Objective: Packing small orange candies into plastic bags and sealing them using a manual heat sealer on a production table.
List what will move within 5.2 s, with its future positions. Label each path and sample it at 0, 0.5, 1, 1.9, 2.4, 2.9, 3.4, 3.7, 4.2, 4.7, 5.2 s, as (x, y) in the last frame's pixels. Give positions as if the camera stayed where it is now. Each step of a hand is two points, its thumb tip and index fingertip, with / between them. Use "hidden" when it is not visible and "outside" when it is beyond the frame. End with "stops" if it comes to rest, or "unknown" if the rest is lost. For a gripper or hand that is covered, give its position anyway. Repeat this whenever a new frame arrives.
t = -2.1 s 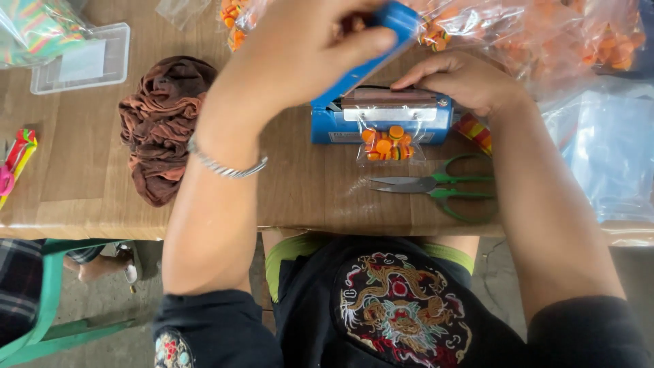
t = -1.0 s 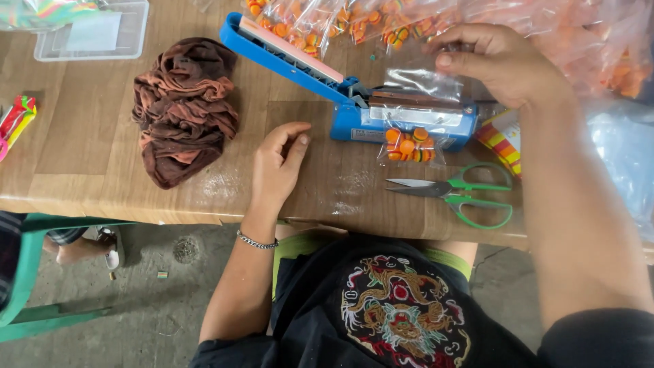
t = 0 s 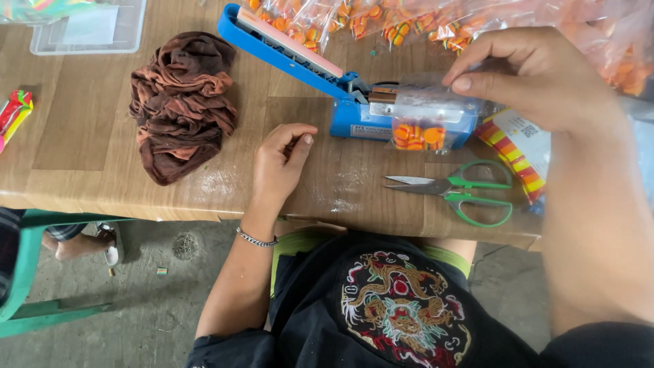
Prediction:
clear bag of orange candies: (425, 123) (432, 155) (368, 68) hidden hidden hidden hidden hidden hidden hidden hidden
clear bag of orange candies: hidden hidden hidden hidden (518, 33) (491, 69) (444, 132) (415, 167) (413, 120) (412, 123) (410, 125)
left hand: (307, 138)/(316, 133) (419, 196)/(411, 127) (351, 102)/(362, 100) (450, 86)/(452, 88) (486, 41)/(498, 33) unknown
right hand: (455, 84)/(451, 80) (503, 128)/(488, 111) (587, 196)/(567, 164) (475, 191)/(467, 191) (483, 194)/(473, 193) (535, 182)/(534, 162) (484, 135)/(476, 130) (466, 156)/(451, 152) (455, 93)/(456, 100) (449, 77)/(446, 91) (442, 83)/(442, 90)

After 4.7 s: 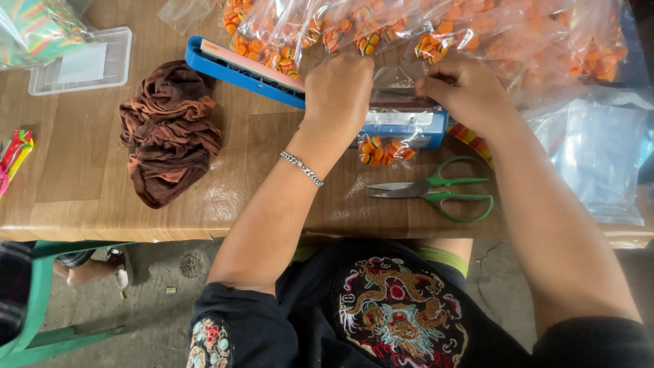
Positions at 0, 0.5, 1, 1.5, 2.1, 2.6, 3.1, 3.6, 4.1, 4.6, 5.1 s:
blue heat sealer lever arm: (251, 74) (251, 74) (251, 74) (257, 78) (308, 58) (382, 98) (382, 99) (384, 98) stops
clear bag of orange candies: (389, 129) (390, 130) (388, 132) (387, 132) (389, 132) (391, 144) (396, 145) (389, 140) (391, 139) (389, 137) (388, 134)
left hand: (338, 88)/(354, 97) (337, 89)/(356, 97) (349, 83)/(365, 83) (299, 40)/(298, 18) (281, 36)/(294, 34) (402, 89)/(411, 98) (405, 81)/(428, 87) (407, 84)/(424, 74) (423, 100)/(427, 60) (414, 90)/(416, 71) (422, 101)/(408, 83)
right hand: (419, 82)/(419, 95) (415, 88)/(417, 94) (418, 89)/(397, 84) (415, 90)/(396, 91) (416, 91)/(401, 92) (410, 85)/(406, 78) (411, 90)/(404, 84) (413, 93)/(404, 88) (415, 96)/(404, 93) (419, 95)/(405, 93) (417, 96)/(402, 87)

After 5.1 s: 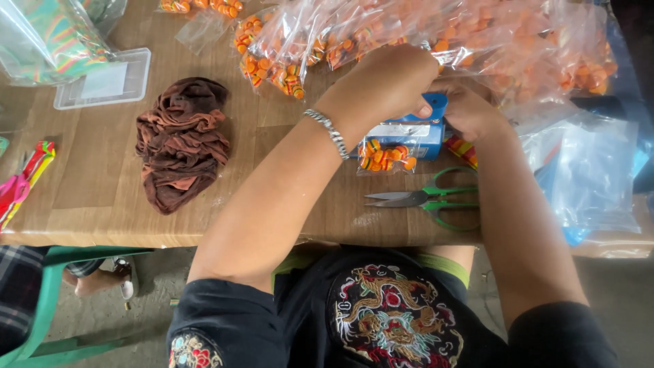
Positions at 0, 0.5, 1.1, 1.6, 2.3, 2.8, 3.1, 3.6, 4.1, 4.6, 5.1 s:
blue heat sealer lever arm: (386, 106) (290, 75) (254, 91) stops
clear bag of orange candies: (388, 143) (386, 143) (386, 140) (388, 137) (390, 132) (388, 135) (377, 155) (387, 121) hidden hidden hidden
left hand: (420, 112)/(406, 96) (258, 64)/(274, 45) (297, 148)/(297, 134) (305, 156)/(303, 140) (305, 157)/(309, 149) (302, 154)/(307, 149) (365, 204)/(345, 152) (359, 90)/(358, 98) (334, 75)/(345, 76) (359, 202)/(361, 192) (328, 191)/(329, 188)
right hand: (415, 108)/(401, 99) (416, 102)/(399, 104) (404, 87)/(390, 100) (404, 87)/(384, 56) (402, 85)/(397, 78) (400, 96)/(392, 95) (399, 161)/(387, 163) (547, 241)/(529, 214) (547, 243)/(533, 219) (509, 175)/(500, 150) (497, 69)/(493, 37)

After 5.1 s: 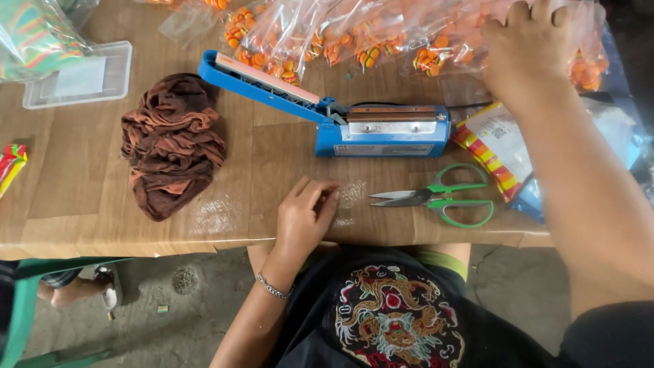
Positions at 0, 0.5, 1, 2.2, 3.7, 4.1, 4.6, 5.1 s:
clear bag of orange candies: (523, 37) (469, 65) (421, 199) (392, 210) (419, 211) (406, 194) (402, 199) (422, 210)
left hand: (334, 192)/(335, 189) (334, 198)/(338, 189) (399, 211)/(400, 198) (373, 194)/(379, 188) (404, 211)/(403, 214) (388, 204)/(389, 207) (378, 204)/(366, 163) (426, 195)/(417, 199)
right hand: (495, 67)/(490, 35) (495, 27)/(511, 36) (419, 191)/(417, 145) (419, 203)/(410, 188) (463, 200)/(456, 203) (435, 216)/(428, 167) (419, 207)/(424, 204) (417, 214)/(422, 212)

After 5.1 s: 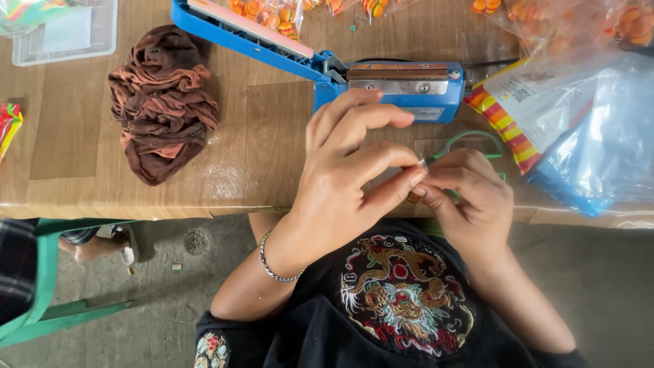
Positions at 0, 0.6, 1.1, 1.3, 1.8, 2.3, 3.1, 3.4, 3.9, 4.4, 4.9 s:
clear bag of orange candies: (419, 182) (421, 154) (398, 111) (393, 106) (416, 135) (442, 145) (430, 131) (417, 137) (415, 136) (422, 136) (414, 144)
left hand: (421, 166)/(412, 170) (391, 171)/(393, 151) (356, 114)/(362, 112) (353, 110)/(358, 105) (386, 126)/(389, 121) (422, 123)/(422, 120) (402, 123)/(405, 113) (375, 114)/(380, 106) (379, 115)/(383, 107) (382, 120)/(384, 112) (379, 127)/(382, 124)
right hand: (415, 185)/(421, 183) (463, 162)/(460, 157) (414, 158)/(410, 132) (424, 147)/(421, 147) (398, 174)/(399, 154) (398, 189)/(400, 141) (421, 177)/(416, 132) (410, 199)/(410, 134) (404, 179)/(413, 165) (410, 177)/(407, 166) (440, 140)/(440, 132)

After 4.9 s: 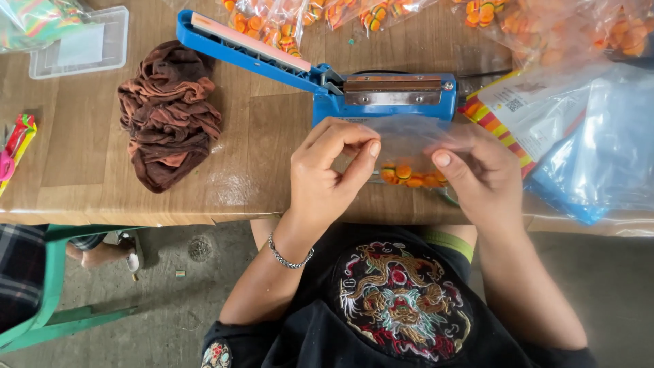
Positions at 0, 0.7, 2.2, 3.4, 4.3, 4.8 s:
blue heat sealer lever arm: (249, 53) (249, 53) (249, 53) (249, 53) (385, 77) (386, 80)
clear bag of orange candies: (411, 155) (393, 104) (391, 111) (387, 111) (387, 129) (392, 129)
left hand: (376, 139)/(378, 136) (346, 67)/(352, 83) (338, 59)/(356, 70) (156, 48)/(132, 21) (431, 80)/(424, 69) (429, 79)/(422, 71)
right hand: (436, 151)/(436, 143) (425, 63)/(426, 67) (420, 62)/(426, 72) (417, 67)/(398, 68) stops

